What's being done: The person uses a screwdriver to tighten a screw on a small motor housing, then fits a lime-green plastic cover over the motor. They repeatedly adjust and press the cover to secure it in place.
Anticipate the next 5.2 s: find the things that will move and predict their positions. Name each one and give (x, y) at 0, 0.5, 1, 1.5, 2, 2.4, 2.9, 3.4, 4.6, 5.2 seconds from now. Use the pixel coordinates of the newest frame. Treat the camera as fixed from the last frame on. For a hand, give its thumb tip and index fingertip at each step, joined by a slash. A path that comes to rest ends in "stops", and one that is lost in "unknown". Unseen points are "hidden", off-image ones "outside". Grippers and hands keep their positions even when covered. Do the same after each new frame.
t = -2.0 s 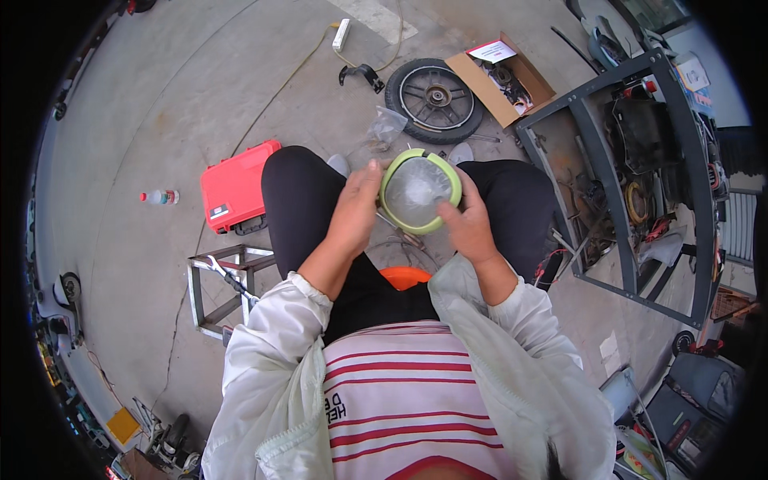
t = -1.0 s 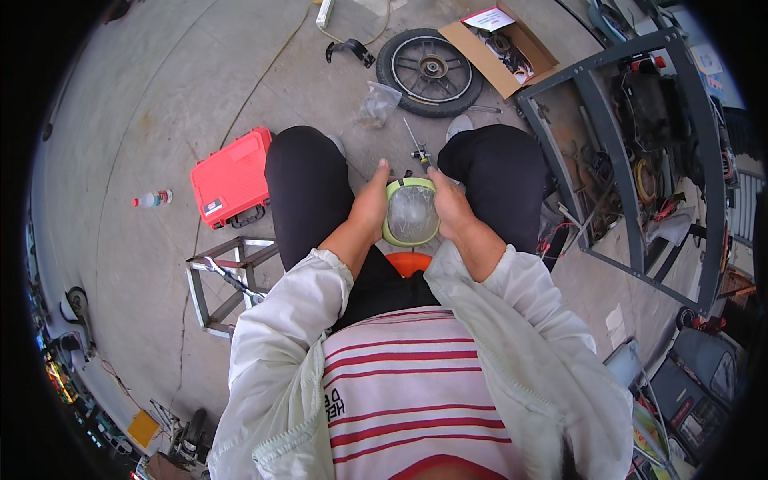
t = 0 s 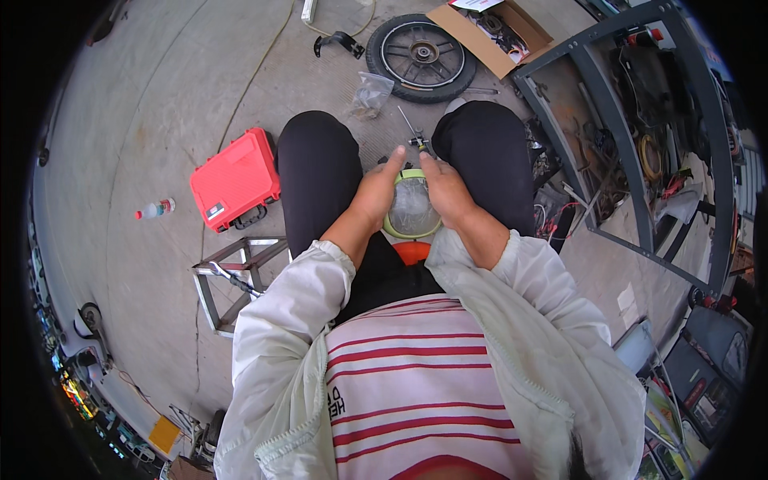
black motor housing with lime-green cover: (412, 204) (399, 192) (398, 176) (397, 183) (396, 189) (395, 185) (400, 191) (397, 203) (398, 207) (402, 232)
left hand: (401, 147)/(412, 165) (378, 145)/(398, 160) (353, 157)/(376, 151) (379, 203)/(364, 140) (381, 199)/(380, 146) (398, 179)/(383, 147) (379, 167)/(389, 161) (384, 173)/(377, 148) (355, 157)/(381, 145) (385, 208)/(394, 180)
right hand: (423, 153)/(416, 169) (423, 158)/(408, 144) (403, 228)/(420, 137) (404, 233)/(418, 143) (403, 233)/(411, 150) (391, 204)/(411, 146) (417, 196)/(412, 143) (424, 199)/(404, 148) (435, 178)/(405, 152) (424, 214)/(399, 186)

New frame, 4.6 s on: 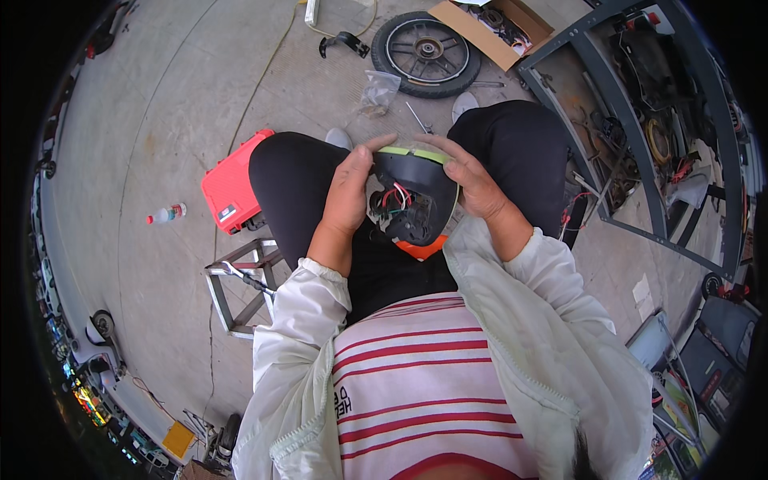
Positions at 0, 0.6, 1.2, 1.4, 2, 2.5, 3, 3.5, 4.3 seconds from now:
black motor housing with lime-green cover: (412, 194) (417, 220) (417, 218) (411, 218) (408, 212) (412, 205) (413, 197) (420, 204) (358, 131)
left hand: (367, 146)/(392, 135) (398, 195)/(407, 170) (386, 178)/(416, 176) (356, 155)/(412, 180) (390, 146)/(420, 175) (397, 136)/(421, 166) (414, 150)/(415, 152) (411, 223)/(413, 159) (304, 131)/(374, 118)
right hand: (447, 162)/(416, 141) (438, 199)/(412, 173) (439, 203)/(417, 167) (441, 205)/(413, 165) (415, 216)/(416, 170) (416, 198)/(418, 169) (411, 204)/(417, 142) (421, 211)/(419, 133) (418, 161)/(439, 69)

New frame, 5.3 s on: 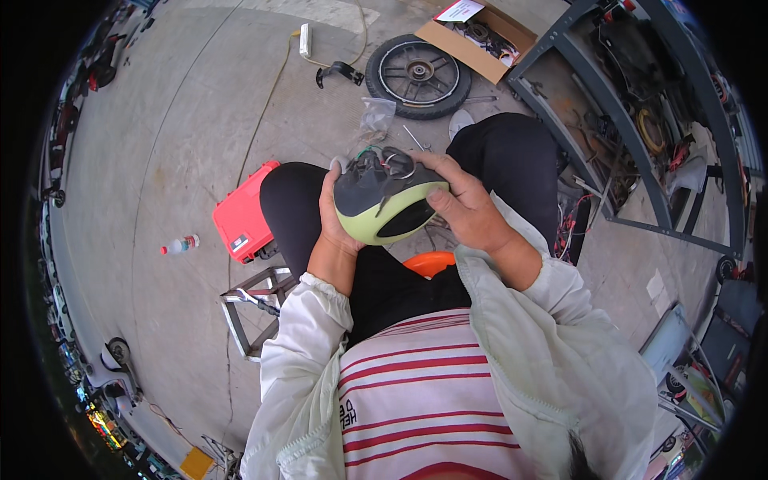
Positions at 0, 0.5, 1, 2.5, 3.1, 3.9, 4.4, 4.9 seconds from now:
black motor housing with lime-green cover: (386, 197) (392, 186) (414, 185) (411, 208) (432, 253) (436, 260) (436, 257) (445, 204)
left hand: (334, 162)/(383, 152) (350, 165)/(387, 156) (358, 155)/(391, 162) (423, 242)/(380, 165) (437, 287)/(417, 215) (443, 287)/(440, 239) (441, 279)/(443, 241) (351, 170)/(365, 148)
right hand: (423, 192)/(408, 159) (428, 157)/(411, 144) (459, 143)/(430, 156) (445, 215)/(441, 163) (436, 298)/(435, 217) (437, 300)/(436, 221) (434, 293)/(438, 221) (469, 197)/(461, 158)

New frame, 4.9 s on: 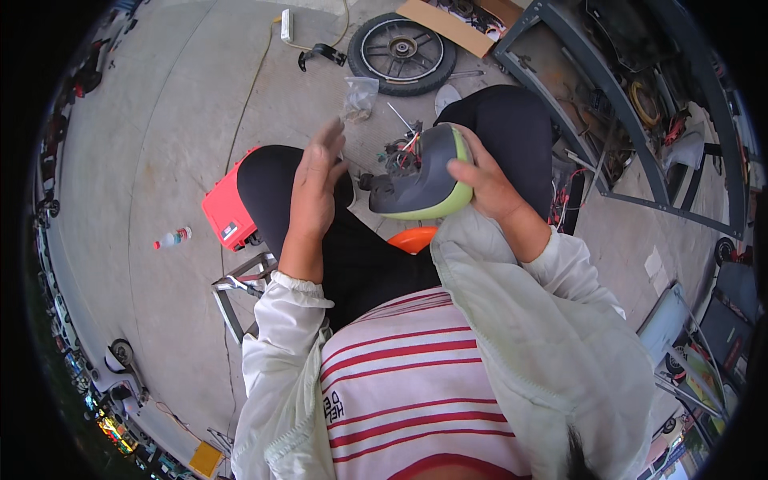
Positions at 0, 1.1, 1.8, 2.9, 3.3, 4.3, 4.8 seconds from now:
black motor housing with lime-green cover: (424, 175) (406, 177) (405, 169) (405, 172) (402, 175) (390, 208) (388, 217)
left hand: (321, 145)/(339, 124) (418, 225)/(392, 151) (417, 201)/(382, 144) (413, 198)/(383, 149) (409, 180)/(386, 146) (373, 191)/(373, 176) (365, 221)/(361, 206)
right hand: (447, 166)/(439, 129) (426, 205)/(421, 132) (410, 184)/(410, 131) (396, 165)/(408, 134) (396, 154)/(405, 135) (396, 209)/(406, 183) (392, 232)/(398, 200)

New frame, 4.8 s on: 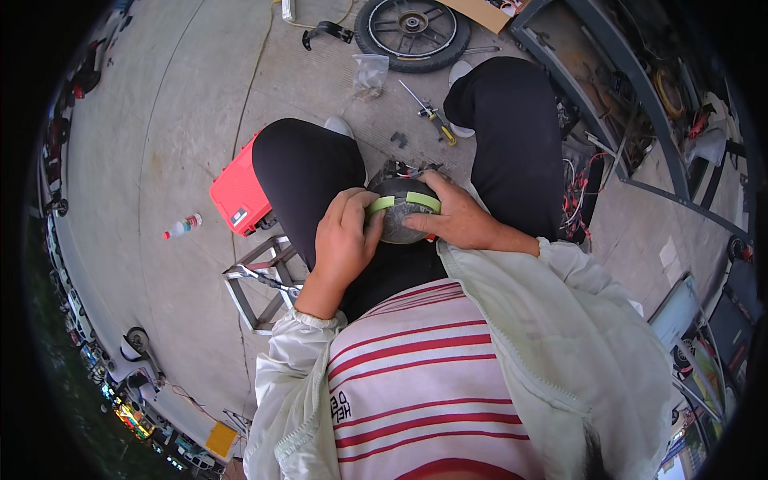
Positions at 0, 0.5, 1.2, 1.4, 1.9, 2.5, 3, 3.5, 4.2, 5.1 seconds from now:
black motor housing with lime-green cover: (402, 206) (400, 205) (408, 199) (410, 192) (406, 177) (392, 163) (400, 158) (402, 143) (407, 137) (392, 169)
left hand: (378, 212)/(373, 196) (374, 210)/(373, 193) (384, 199)/(390, 179) (380, 188)/(379, 150) (368, 189)/(367, 134) (369, 152)/(384, 138) (381, 153)/(378, 128) (408, 172)/(368, 127) (409, 177)/(366, 124) (356, 141)/(386, 142)
right hand: (407, 223)/(413, 187) (402, 225)/(413, 186) (407, 218)/(421, 179) (419, 215)/(426, 171) (428, 217)/(424, 160) (427, 206)/(422, 148) (417, 165)/(402, 156) (417, 155)/(404, 151) (414, 153)/(401, 148) (408, 198)/(394, 181)

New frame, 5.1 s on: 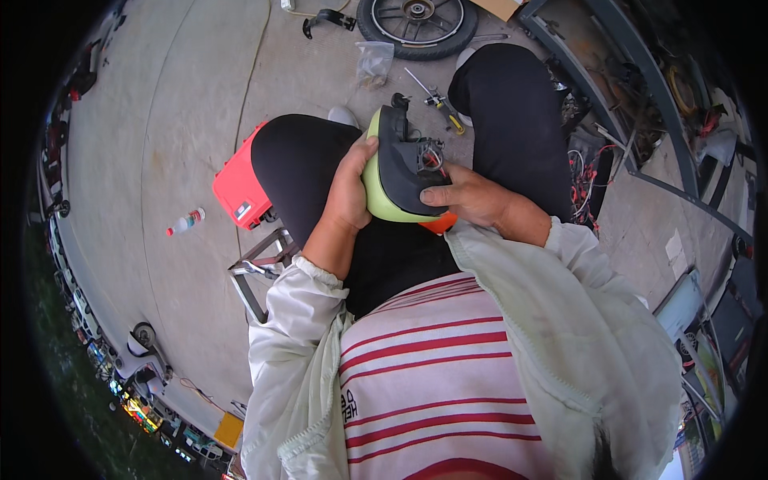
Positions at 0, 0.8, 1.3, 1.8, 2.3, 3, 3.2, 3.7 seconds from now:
black motor housing with lime-green cover: (403, 164) (396, 153) (395, 149) (395, 130) (398, 135) (406, 126) stops
left hand: (365, 135)/(395, 135) (366, 125)/(385, 127) (373, 129)/(388, 126) (383, 130)/(379, 118) (402, 130)/(405, 128) (376, 116)/(407, 118) (377, 116)/(410, 118) (371, 120)/(415, 120)
right hand: (421, 195)/(404, 176) (414, 174)/(403, 161) (416, 168)/(406, 152) (403, 173)/(415, 131) (404, 176)/(426, 122) (397, 173)/(444, 90) (400, 167)/(439, 91) (399, 157)/(418, 85)

